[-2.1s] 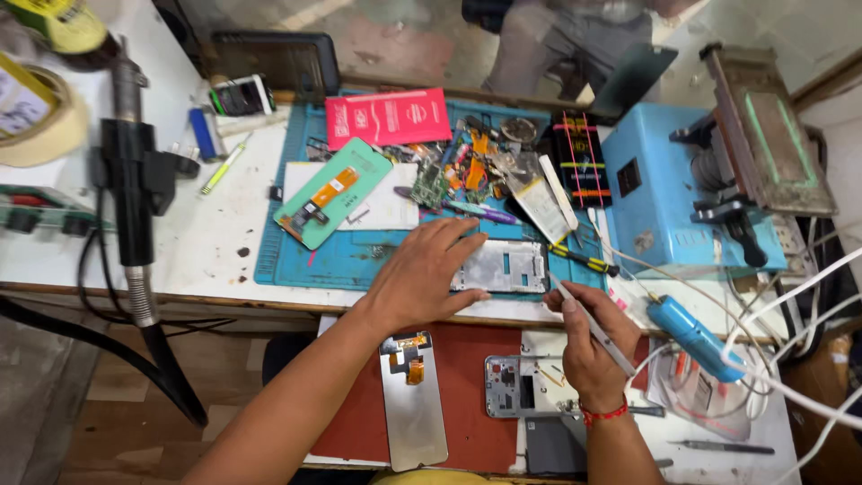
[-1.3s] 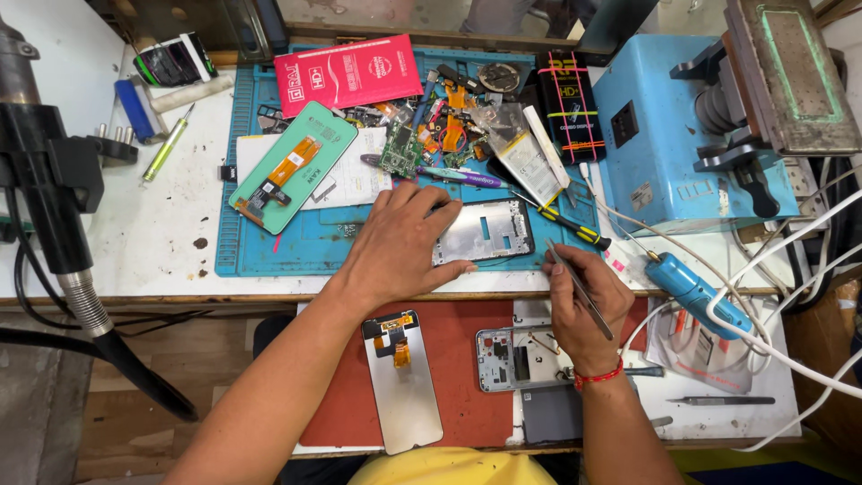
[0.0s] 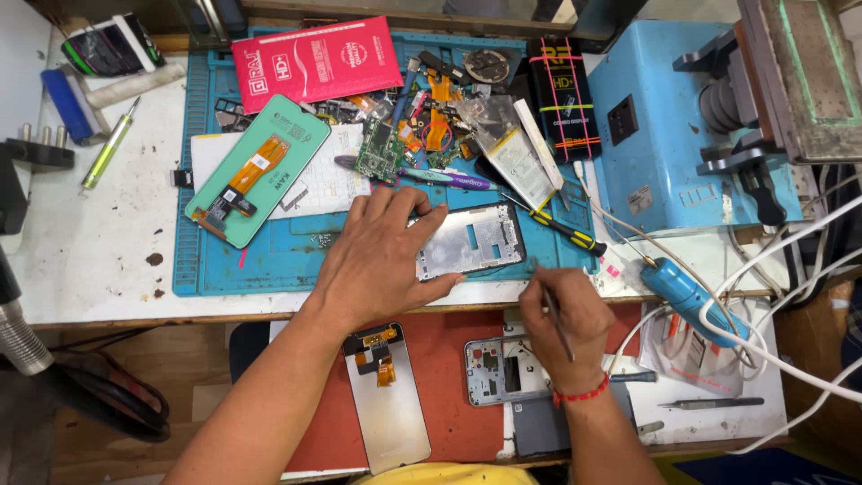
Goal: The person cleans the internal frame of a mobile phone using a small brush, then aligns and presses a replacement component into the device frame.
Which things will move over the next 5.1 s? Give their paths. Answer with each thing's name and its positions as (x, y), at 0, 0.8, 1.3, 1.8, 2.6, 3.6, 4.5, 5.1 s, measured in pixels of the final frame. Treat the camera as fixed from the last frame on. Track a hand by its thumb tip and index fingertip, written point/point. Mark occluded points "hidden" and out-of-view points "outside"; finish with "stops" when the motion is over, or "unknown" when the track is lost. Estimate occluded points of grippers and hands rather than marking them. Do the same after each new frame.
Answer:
silver phone frame with black rim: (459, 241) (458, 243) (458, 239) (451, 248) (451, 245) (444, 255) (437, 258) (435, 255)
slim metal tweezers: (554, 313) (554, 306) (553, 304) (553, 262) (510, 258) (465, 260) (419, 268) (427, 269)
left hand: (452, 282)/(442, 214) (454, 281)/(442, 213) (454, 281)/(440, 210) (451, 290)/(437, 219) (449, 289)/(436, 218) (441, 289)/(422, 190) (393, 309)/(371, 269) (392, 305)/(359, 260)
right hand: (534, 275)/(538, 271) (534, 276)/(540, 273) (532, 267)/(539, 266) (524, 231)/(530, 228) (485, 238)/(493, 235) (436, 241)/(444, 236) (386, 252)/(394, 245) (390, 257)/(398, 249)

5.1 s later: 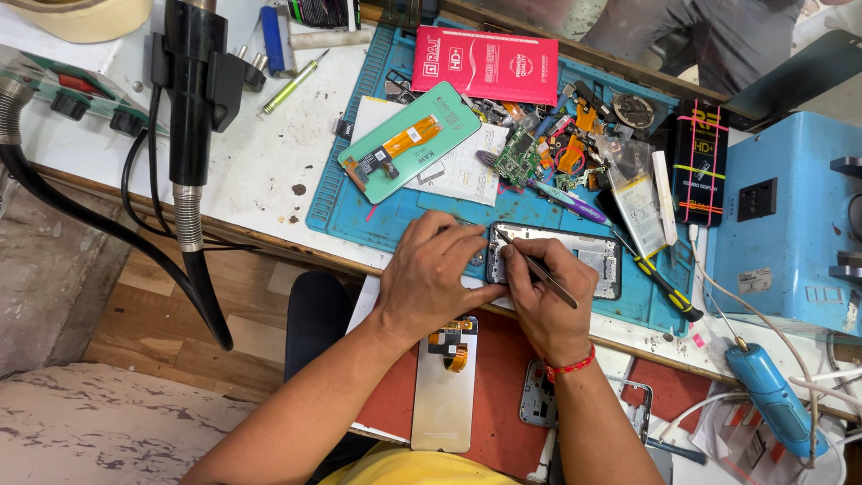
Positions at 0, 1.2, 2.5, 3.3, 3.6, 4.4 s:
slim metal tweezers: (539, 271) (536, 267) (596, 282) (659, 303) (667, 322) (653, 301)
left hand: (494, 291)/(484, 241) (495, 293)/(487, 248) (507, 305)/(526, 225) (510, 303)/(530, 231) (507, 301)/(526, 228) (503, 306)/(522, 229)
right hand: (509, 248)/(517, 245) (507, 248)/(515, 242) (569, 254)/(575, 254) (633, 268)/(638, 275) (642, 296)/(644, 302) (616, 293)/(612, 298)

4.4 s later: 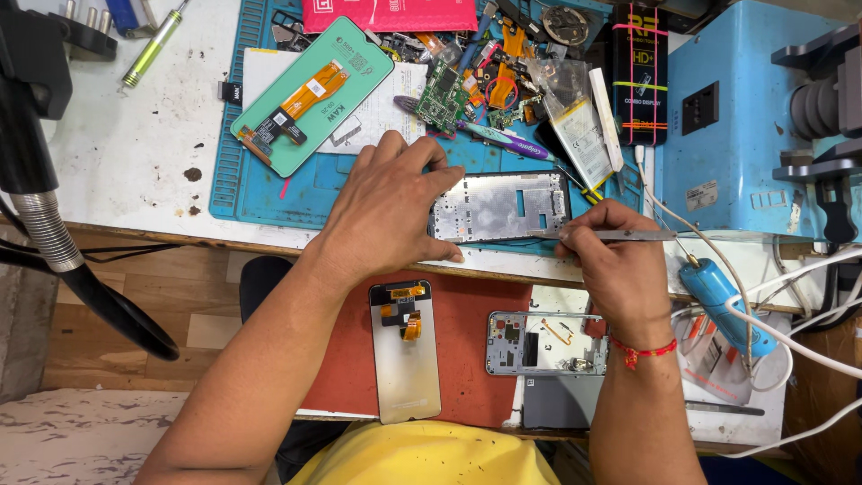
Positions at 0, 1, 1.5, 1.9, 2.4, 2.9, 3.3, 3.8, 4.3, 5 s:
slim metal tweezers: (606, 234) (509, 215) (559, 213) (640, 216) (601, 291) (560, 344) stops
purple and teal toothbrush: (480, 129) (480, 129) (480, 129) (480, 129) (480, 129) (489, 115) (530, 131) (577, 151) (534, 211) (468, 237)
left hand: (452, 266)/(459, 178) (442, 268)/(454, 163) (442, 271)/(453, 165) (444, 269)/(454, 169) (447, 261)/(460, 169) (447, 262)/(438, 216) (445, 256)/(432, 229) (442, 254)/(429, 229) (441, 252)/(434, 234) (450, 252)/(445, 229)
right hand: (571, 229)/(568, 235) (478, 231)/(474, 232) (529, 223)/(522, 224) (589, 230)/(583, 230) (581, 309)/(609, 313) (497, 132)/(504, 114) (532, 141)/(536, 127) (593, 163)/(596, 155) (526, 224)/(514, 194) (490, 279)/(470, 229)

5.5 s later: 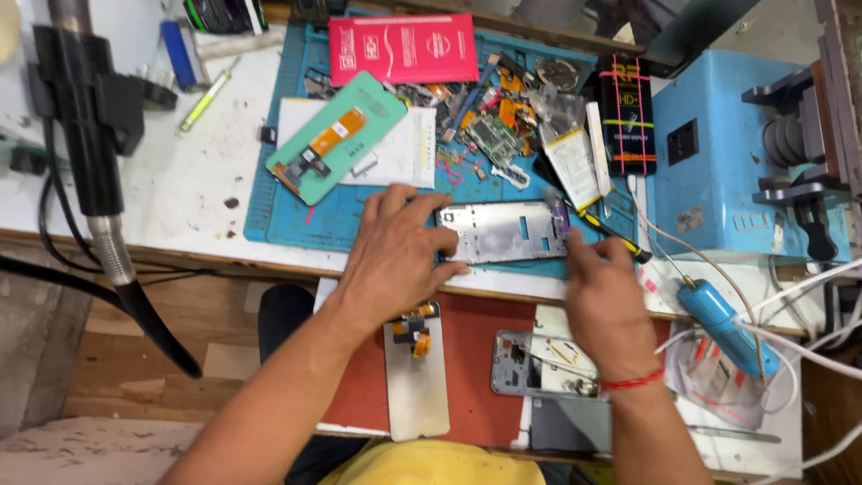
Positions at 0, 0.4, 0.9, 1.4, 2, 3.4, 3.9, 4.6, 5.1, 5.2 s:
silver phone frame with black rim: (502, 230) (508, 225) (512, 228) (510, 225) (514, 224) (521, 234) (513, 236) (514, 230) stops
purple and teal toothbrush: (574, 249) (583, 272) (543, 264) (579, 239) (595, 224) (617, 264) (611, 296) (555, 294) (584, 259) (602, 264)
left hand: (460, 272)/(449, 253) (462, 269)/(452, 242) (464, 271)/(464, 203) (465, 267)/(466, 202) (466, 265)/(467, 201) (470, 277)/(470, 213) (465, 275)/(466, 214) (463, 274)/(463, 207) stops
right hand: (570, 258)/(567, 227) (594, 305)/(590, 272) (541, 297)/(541, 242) (596, 273)/(564, 225) (625, 255)/(586, 226) (640, 311)/(611, 268) (625, 321)/(600, 290) (574, 327)/(558, 285) (621, 280)/(563, 251) (630, 281)/(578, 248)

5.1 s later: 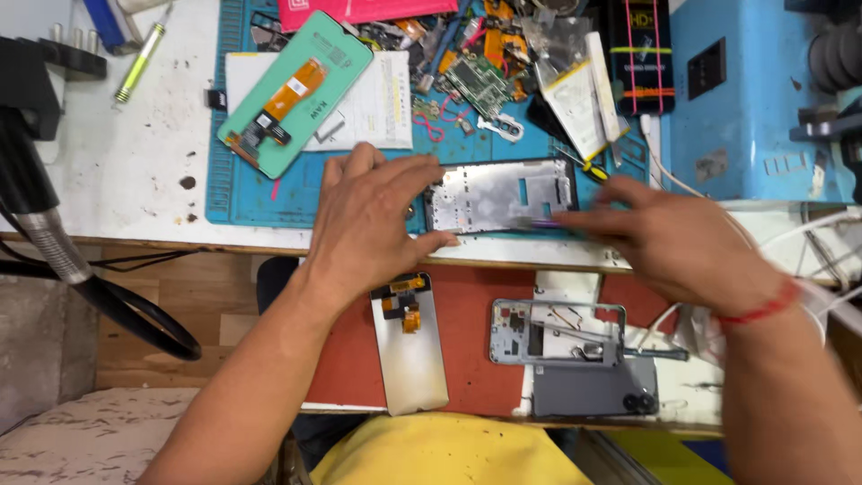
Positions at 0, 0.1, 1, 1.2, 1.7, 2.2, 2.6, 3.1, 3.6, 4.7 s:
purple and teal toothbrush: (582, 222) (603, 227) (512, 236) (499, 225) (488, 210) (523, 215) (489, 238) (504, 203) (543, 162) (521, 204)
left hand: (447, 247)/(441, 173) (447, 245)/(434, 173) (446, 248)/(446, 166) (442, 248)/(437, 159) (441, 253)/(442, 163) (442, 258)/(442, 156) (440, 247)/(441, 146) (440, 247)/(436, 144) (442, 246)/(426, 168) (460, 242)/(449, 137)
right hand: (624, 245)/(560, 214) (634, 245)/(577, 209) (549, 254)/(488, 229) (512, 229)/(455, 213) (513, 217)/(448, 203) (543, 246)/(509, 195) (503, 268)/(476, 207) (512, 224)/(490, 172) (521, 210)/(540, 140) (528, 262)/(510, 173)

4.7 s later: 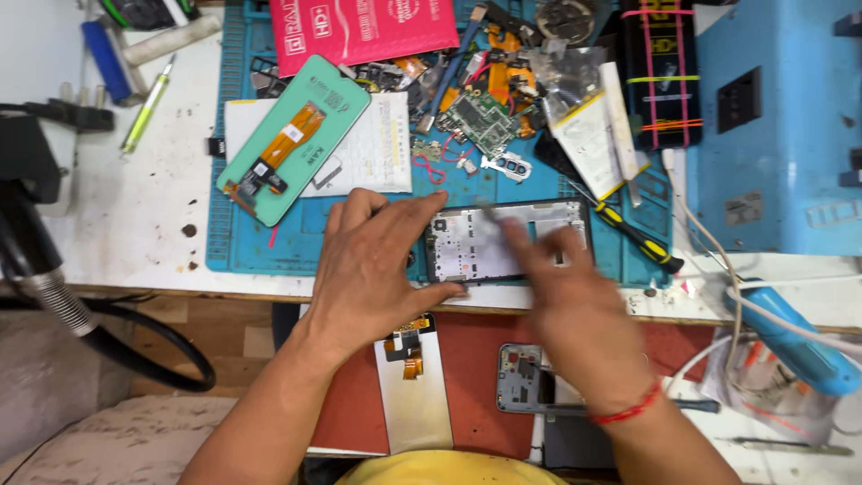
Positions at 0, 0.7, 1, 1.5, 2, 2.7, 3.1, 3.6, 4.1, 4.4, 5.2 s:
silver phone frame with black rim: (509, 241) (493, 254) (502, 252) (501, 247) (501, 246) (506, 247) (504, 252) (505, 252) (506, 249) (504, 249) (500, 240)
purple and teal toothbrush: (525, 253) (517, 243) (594, 222) (579, 203) (606, 235) (570, 294) (613, 303) (645, 250) (618, 260) (624, 236) (599, 219)
left hand: (459, 300)/(442, 192) (455, 310)/(441, 207) (454, 308)/(446, 213) (451, 302)/(440, 206) (452, 305)/(437, 207) (457, 306)/(443, 218) (457, 310)/(446, 225) (451, 306)/(444, 228) (452, 303)/(445, 222) (451, 304)/(443, 223) (449, 299)/(439, 216)
right hand: (535, 315)/(513, 221) (555, 263)/(502, 236) (616, 232)/(572, 216) (612, 228)/(590, 216) (607, 254)/(590, 239) (574, 317)/(549, 286) (622, 341)/(606, 283) (659, 280)/(639, 225) (635, 288)/(607, 244) (635, 266)/(614, 215) (606, 235)/(591, 198)

